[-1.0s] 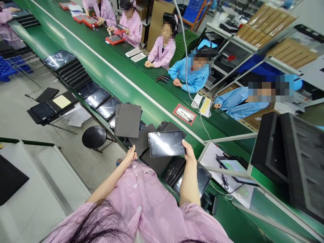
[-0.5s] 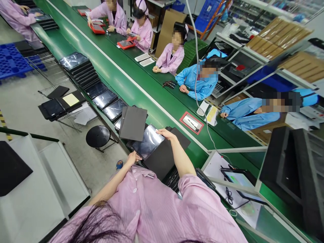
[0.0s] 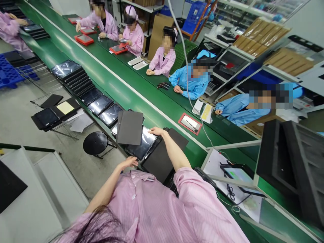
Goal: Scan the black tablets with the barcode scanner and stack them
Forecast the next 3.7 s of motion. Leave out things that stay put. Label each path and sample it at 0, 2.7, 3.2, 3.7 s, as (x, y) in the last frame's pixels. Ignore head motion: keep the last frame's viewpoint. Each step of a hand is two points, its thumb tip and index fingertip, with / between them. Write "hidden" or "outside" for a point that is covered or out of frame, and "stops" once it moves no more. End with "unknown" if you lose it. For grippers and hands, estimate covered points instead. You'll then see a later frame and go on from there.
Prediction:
left hand: (139, 156)/(136, 159) (163, 172)/(162, 171) (125, 139)/(126, 139) (125, 137)/(125, 141)
right hand: (145, 132)/(151, 132) outside unknown

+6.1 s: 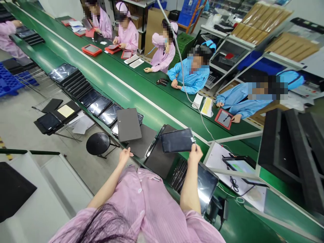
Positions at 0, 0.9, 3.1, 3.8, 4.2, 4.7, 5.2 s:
dark foam sheet: (129, 124) (129, 124) (129, 124) (129, 124) (128, 121) (127, 120) (150, 140)
left hand: (130, 146)/(130, 152) (130, 145)/(133, 154) (133, 144)/(133, 145) (122, 137)/(123, 141) (121, 133)/(124, 138) unknown

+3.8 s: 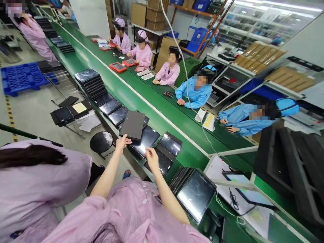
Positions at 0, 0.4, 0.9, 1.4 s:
dark foam sheet: (133, 125) (136, 121) (135, 120) (154, 142)
right hand: (147, 151)/(146, 150) (138, 135)/(142, 131) (138, 130)/(142, 128) (153, 151)/(159, 151)

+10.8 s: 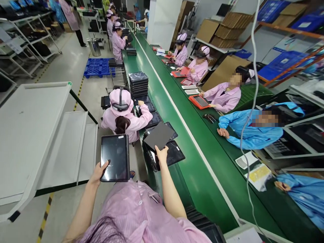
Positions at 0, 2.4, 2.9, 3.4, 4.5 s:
black tablet: (114, 158) (162, 134) stops
dark foam sheet: (159, 136) hidden (88, 170) (66, 156) (16, 176)

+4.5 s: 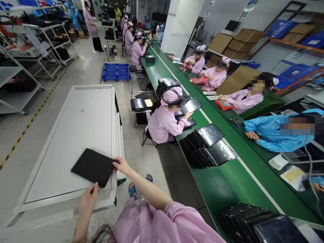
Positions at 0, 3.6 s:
right hand: (112, 160)/(113, 160) outside

